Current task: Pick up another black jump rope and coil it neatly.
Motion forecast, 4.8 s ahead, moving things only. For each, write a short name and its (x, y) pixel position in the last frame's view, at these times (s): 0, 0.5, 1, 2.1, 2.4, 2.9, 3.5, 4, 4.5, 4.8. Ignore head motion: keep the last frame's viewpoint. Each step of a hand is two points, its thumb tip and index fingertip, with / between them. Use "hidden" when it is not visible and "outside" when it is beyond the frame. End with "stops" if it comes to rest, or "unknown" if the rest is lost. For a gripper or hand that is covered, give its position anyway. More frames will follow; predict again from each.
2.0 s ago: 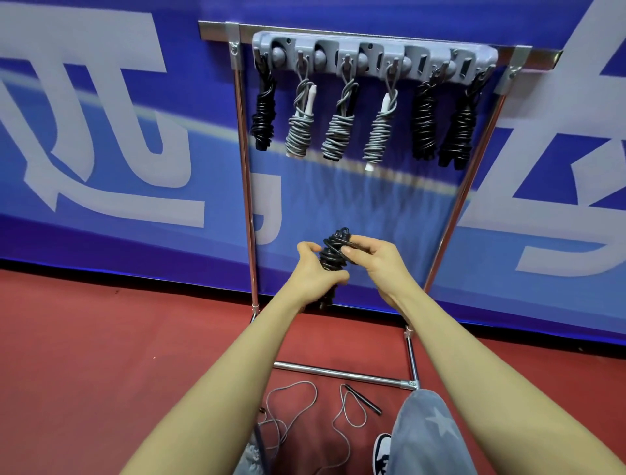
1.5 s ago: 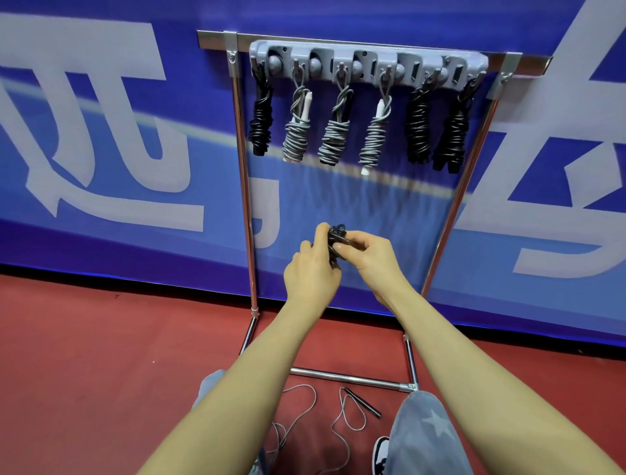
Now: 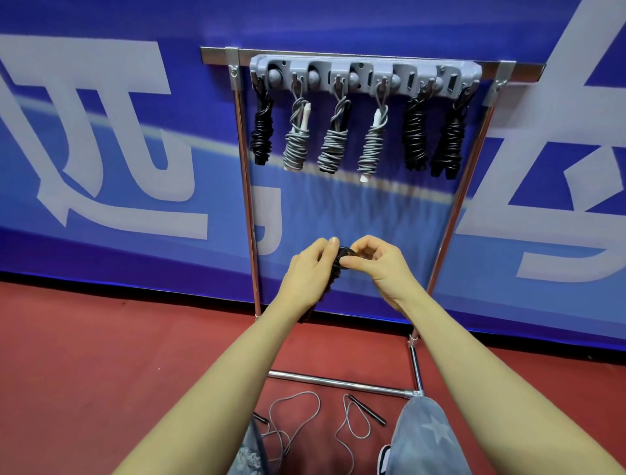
coiled black jump rope: (330, 278) (324, 279) (322, 275) (322, 281) (323, 267) (309, 276) (307, 276) (316, 251) (314, 243) (319, 231)
left hand: (335, 238)/(335, 263) (329, 237)/(330, 262) (328, 245)/(327, 257) (338, 246)/(326, 256) (341, 249)/(322, 259) (328, 238)/(310, 247) (331, 241)/(320, 251) (318, 259)/(306, 238) (337, 244)/(319, 227) (336, 240)/(323, 216)
right hand: (338, 261)/(350, 256) (342, 261)/(339, 252) (337, 255)/(341, 252) (339, 248)/(346, 249) (342, 255)/(347, 254) (340, 238)/(324, 235) (334, 247)/(336, 247) (342, 245)/(350, 243) (346, 210)/(334, 202) (353, 198)/(340, 194)

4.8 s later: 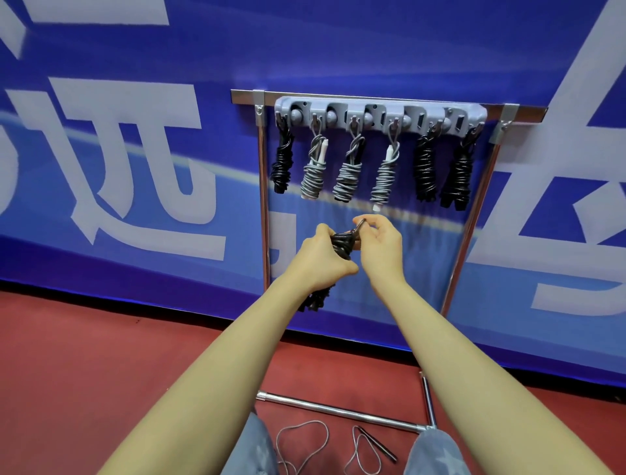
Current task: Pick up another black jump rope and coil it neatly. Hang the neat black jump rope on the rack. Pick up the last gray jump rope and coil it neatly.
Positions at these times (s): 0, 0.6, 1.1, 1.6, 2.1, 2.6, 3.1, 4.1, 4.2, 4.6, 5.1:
coiled black jump rope: (335, 257) (359, 239) (431, 213) (475, 175) (472, 176) (466, 177) stops
gray jump rope with black handles: (329, 449) (329, 449) (329, 449) (329, 449) (329, 449) (329, 449) (329, 449) (300, 454) (303, 439) (303, 374) (297, 323)
left hand: (350, 266)/(338, 243) (374, 238)/(366, 211) (425, 171)/(423, 174) (472, 127)/(472, 133) (465, 133)/(465, 135) (406, 198)/(412, 199) (304, 309)/(311, 312) (308, 409)/(312, 402) (308, 395)/(310, 392) (309, 323)/(309, 323) (314, 226)/(316, 227)
right hand: (366, 227)/(355, 223) (391, 198)/(386, 195) (428, 164)/(434, 162) (483, 129)/(484, 127) (483, 135)/(479, 135) (448, 198)/(443, 189) (339, 302)/(334, 300) (319, 405)/(317, 406) (317, 391)/(316, 392) (322, 339)/(322, 341) (314, 290)/(313, 283)

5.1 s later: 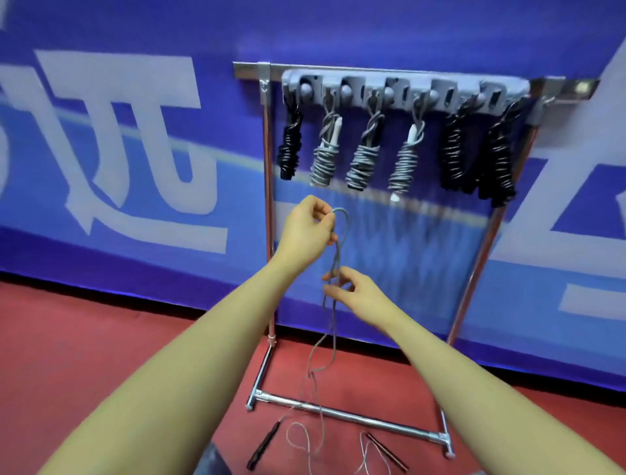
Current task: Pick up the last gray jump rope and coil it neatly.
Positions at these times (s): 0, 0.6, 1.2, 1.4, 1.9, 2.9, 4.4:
gray jump rope with black handles: (323, 357) (368, 311) (408, 292) (375, 261) (366, 232) (385, 265) (391, 269)
left hand: (326, 215)/(329, 216) (352, 234)/(349, 224) (355, 131)/(358, 153) (341, 96)/(349, 125) (342, 201)/(338, 215) (351, 204)/(351, 222) (343, 118)/(350, 137)
right hand: (324, 288)/(323, 280) (365, 174)/(367, 188) (336, 238)/(334, 238) (335, 209)/(329, 227) (367, 121)/(352, 141) (373, 140)/(356, 161) (353, 207)/(348, 221)

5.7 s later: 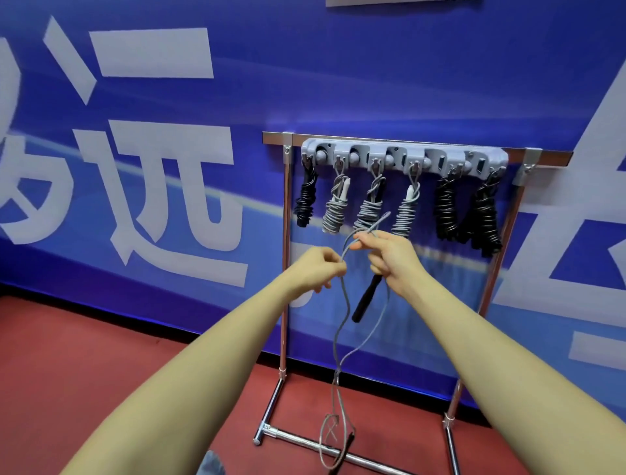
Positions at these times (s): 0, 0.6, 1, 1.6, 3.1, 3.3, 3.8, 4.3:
gray jump rope with black handles: (347, 338) (347, 330) (333, 331) (342, 325) (352, 303) (346, 291) (353, 285) (364, 286)
left hand: (343, 269)/(342, 272) (346, 206)/(352, 223) (336, 265)/(335, 272) (338, 237)/(339, 244) (340, 276)/(338, 283) (330, 268)/(325, 269) (339, 270)/(335, 266) (346, 256)/(341, 263)
right hand: (360, 237)/(355, 240) (355, 252)/(349, 263) (361, 226)/(352, 232) (356, 248)/(348, 258) (358, 242)/(364, 270) (359, 242)/(353, 250) (345, 247)/(352, 259) (362, 239)/(363, 246)

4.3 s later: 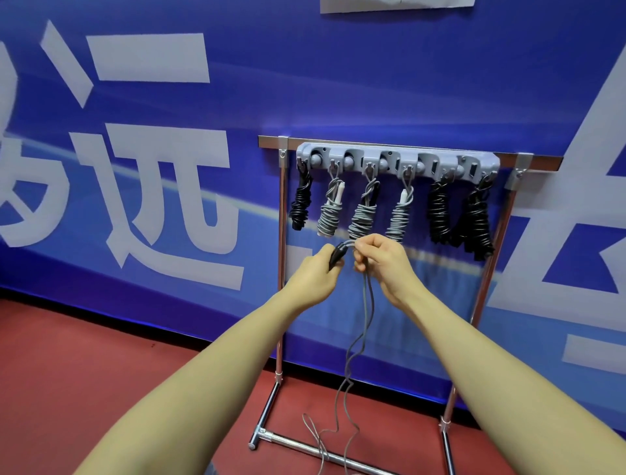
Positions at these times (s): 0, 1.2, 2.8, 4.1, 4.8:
gray jump rope with black handles: (357, 289) (345, 269) (353, 283) (344, 278) (337, 251)
left hand: (339, 259)/(334, 266) (334, 229)/(338, 240) (339, 277)/(332, 268) (313, 276)/(316, 269) (308, 254)/(308, 251)
right hand: (355, 242)/(356, 249) (362, 237)/(357, 257) (358, 249)/(370, 275) (374, 276)/(359, 276) (356, 285)/(356, 293)

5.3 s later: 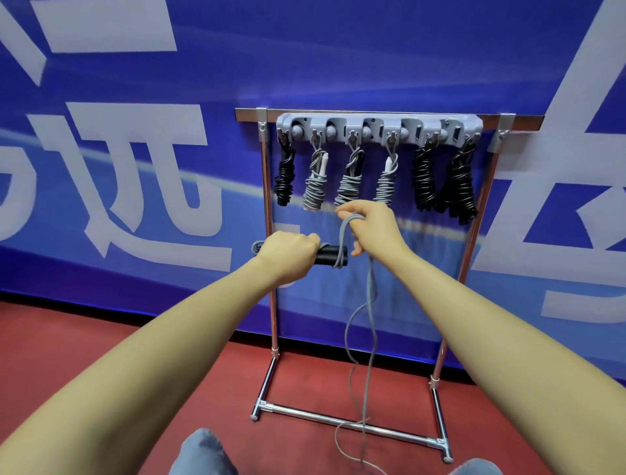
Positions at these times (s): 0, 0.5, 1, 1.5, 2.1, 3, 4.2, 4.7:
gray jump rope with black handles: (331, 256) (354, 231) (321, 215) (329, 252) (348, 208) (332, 258) (318, 232) (338, 262)
left hand: (303, 248)/(304, 246) (336, 228)/(335, 223) (294, 225)/(296, 219) (307, 235)/(309, 233) (325, 210)/(325, 206) (297, 250)/(307, 250) (289, 230)/(297, 227) (312, 244)/(317, 248)
right hand: (347, 215)/(336, 210) (357, 226)/(356, 237) (345, 248)/(345, 255) (338, 210)/(346, 215) (351, 231)/(353, 249) (340, 226)/(350, 221) (334, 223)/(328, 219) (336, 220)/(357, 233)

